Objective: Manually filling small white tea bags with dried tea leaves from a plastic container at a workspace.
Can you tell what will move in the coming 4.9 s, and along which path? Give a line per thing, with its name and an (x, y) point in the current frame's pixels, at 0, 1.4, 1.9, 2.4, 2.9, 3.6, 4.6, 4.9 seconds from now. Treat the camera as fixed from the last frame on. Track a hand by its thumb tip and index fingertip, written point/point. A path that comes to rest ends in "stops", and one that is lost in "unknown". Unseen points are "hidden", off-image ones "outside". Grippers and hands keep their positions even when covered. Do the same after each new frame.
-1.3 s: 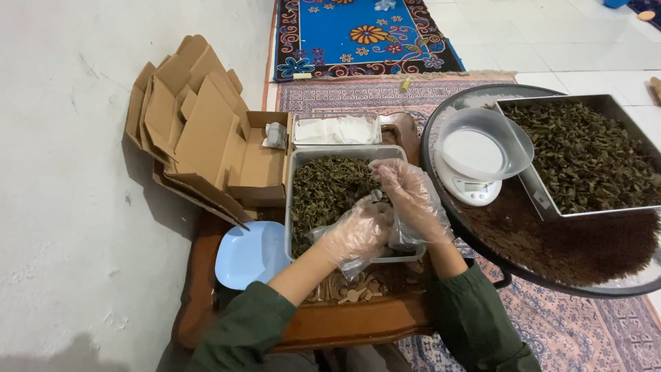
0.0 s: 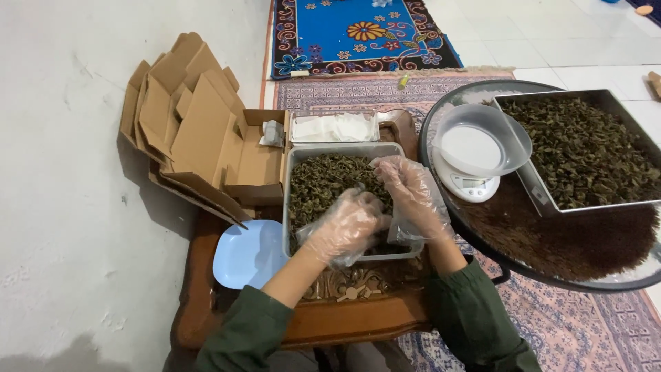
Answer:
small clump of dried tea leaves: hidden hidden hidden hidden (355, 191) (394, 159) (477, 143) (477, 143)
left hand: (375, 236)/(376, 224) (350, 227)/(342, 173) (342, 225)/(347, 175) (347, 213)/(352, 176) (344, 200)/(342, 192) stops
right hand: (378, 159)/(371, 161) (361, 195)/(356, 178) (358, 217)/(347, 197) (371, 187)/(364, 172) (361, 197)/(356, 182) (401, 163)/(396, 147) (487, 130)/(479, 117) (504, 125)/(490, 115)

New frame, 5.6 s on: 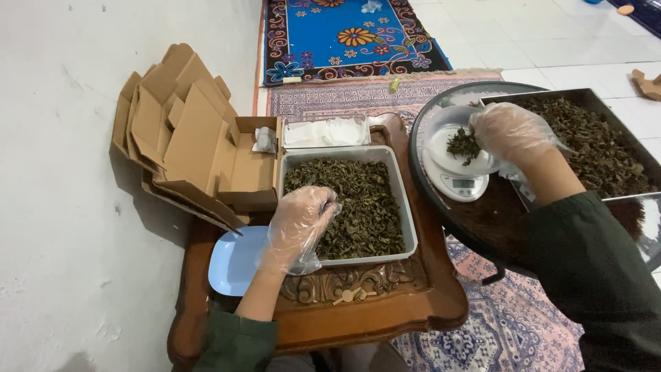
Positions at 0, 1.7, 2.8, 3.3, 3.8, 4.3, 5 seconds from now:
right hand: (489, 130)/(494, 133) (472, 120)/(479, 115) (485, 137)/(477, 136) (454, 121)/(452, 123) (345, 211)/(338, 212) (345, 216)/(338, 212) (345, 216)/(344, 223)

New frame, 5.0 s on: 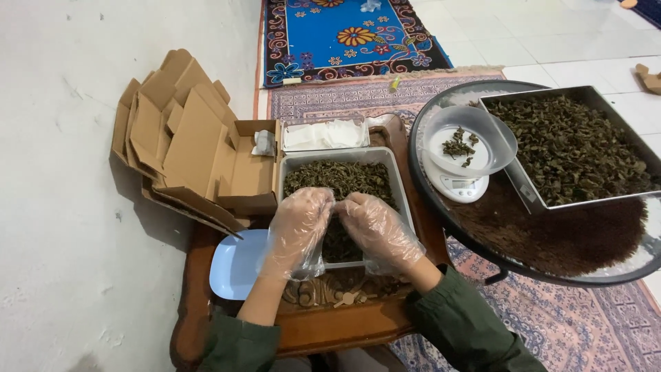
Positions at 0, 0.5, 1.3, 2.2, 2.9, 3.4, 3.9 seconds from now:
small white tea bag: hidden hidden hidden hidden (322, 183) (329, 213) (343, 209)
left hand: (333, 203)/(331, 201) (334, 201)/(325, 202) (334, 205)/(330, 194) (329, 206)/(327, 199) (321, 187)/(297, 157) (320, 186)/(319, 189) (349, 227)/(349, 199)
right hand: (343, 218)/(342, 225) (343, 204)/(342, 205) (324, 138)/(321, 141) (321, 142)/(318, 144) (341, 180)/(343, 183) (340, 201)/(338, 198) (348, 187)/(347, 182)

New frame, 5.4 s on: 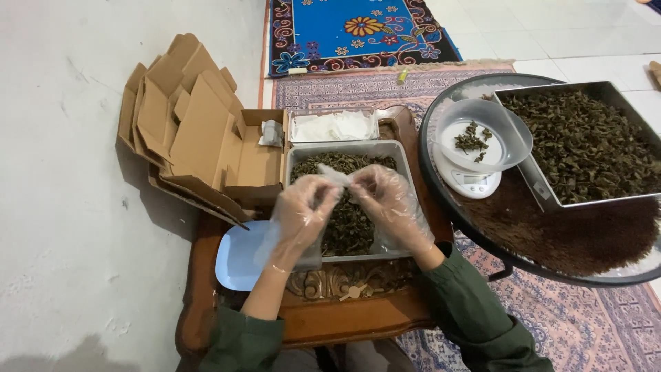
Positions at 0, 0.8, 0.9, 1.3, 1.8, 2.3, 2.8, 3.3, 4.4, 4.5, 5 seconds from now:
small white tea bag: (335, 176) (338, 175) (337, 174) (340, 177) (345, 180) (339, 189) (339, 186) (339, 199) (349, 184) (346, 188) (337, 204)
left hand: (339, 189)/(335, 189) (341, 198)/(342, 193) (341, 197)/(340, 194) (340, 193)/(339, 195) (339, 197)/(343, 195) (334, 198)/(336, 197) (337, 197)/(338, 194) (340, 197)/(339, 195) (333, 190)/(338, 162) (337, 200)/(347, 168) (334, 209)/(344, 196)
right hand: (349, 185)/(353, 188) (345, 193)/(346, 192) (347, 192)/(347, 193) (344, 197)/(345, 194) (343, 204)/(347, 201) (351, 194)/(345, 193) (343, 205)/(340, 197) (329, 224)/(338, 214) (344, 200)/(348, 187) (341, 204)/(341, 194) (347, 212)/(344, 212)

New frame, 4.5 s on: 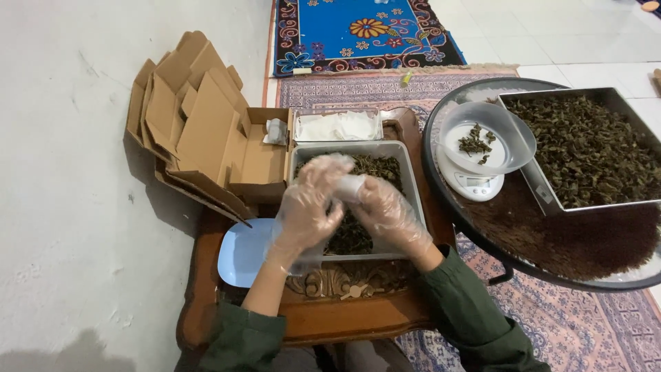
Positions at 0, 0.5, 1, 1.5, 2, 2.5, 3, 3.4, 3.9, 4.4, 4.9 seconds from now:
small white tea bag: (349, 187) (340, 202) (334, 201) (338, 201) (336, 201) (338, 201) (336, 198) stops
left hand: (340, 198)/(350, 167) (336, 208)/(346, 194) (339, 205)/(343, 191) (350, 203)/(343, 199) (350, 204)/(342, 199) (351, 206)/(344, 200) (357, 205)/(346, 201) (352, 207)/(345, 205) (344, 204)/(340, 201) stops
right hand: (344, 202)/(344, 192) (350, 210)/(346, 210) (333, 210)/(331, 206) (432, 168)/(426, 167) (492, 140)/(485, 138) (500, 115)/(503, 128) (352, 186)/(348, 181) (340, 199)/(338, 195) (339, 208)/(337, 202) (334, 207)/(333, 191) (344, 202)/(339, 195)

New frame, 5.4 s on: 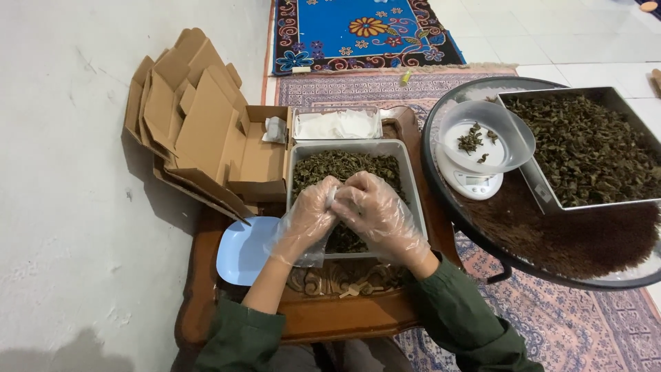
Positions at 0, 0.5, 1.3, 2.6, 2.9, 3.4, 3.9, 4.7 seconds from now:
small white tea bag: (332, 197) (342, 196) (346, 194) (352, 198) (350, 195) (349, 195) (347, 199) (350, 201)
left hand: (342, 203)/(346, 195) (345, 187)/(342, 185) (346, 184)/(343, 184) (351, 188)/(349, 186) (352, 188)/(349, 185) (350, 186)/(349, 188) (355, 192)/(351, 188) (344, 195)/(346, 192)
right hand: (332, 206)/(338, 202) (353, 190)/(350, 189) (372, 189)/(361, 185) (391, 173)/(390, 170) (362, 190)/(365, 189) (357, 197)/(360, 194) (358, 206)/(355, 207) (481, 126)/(472, 120)

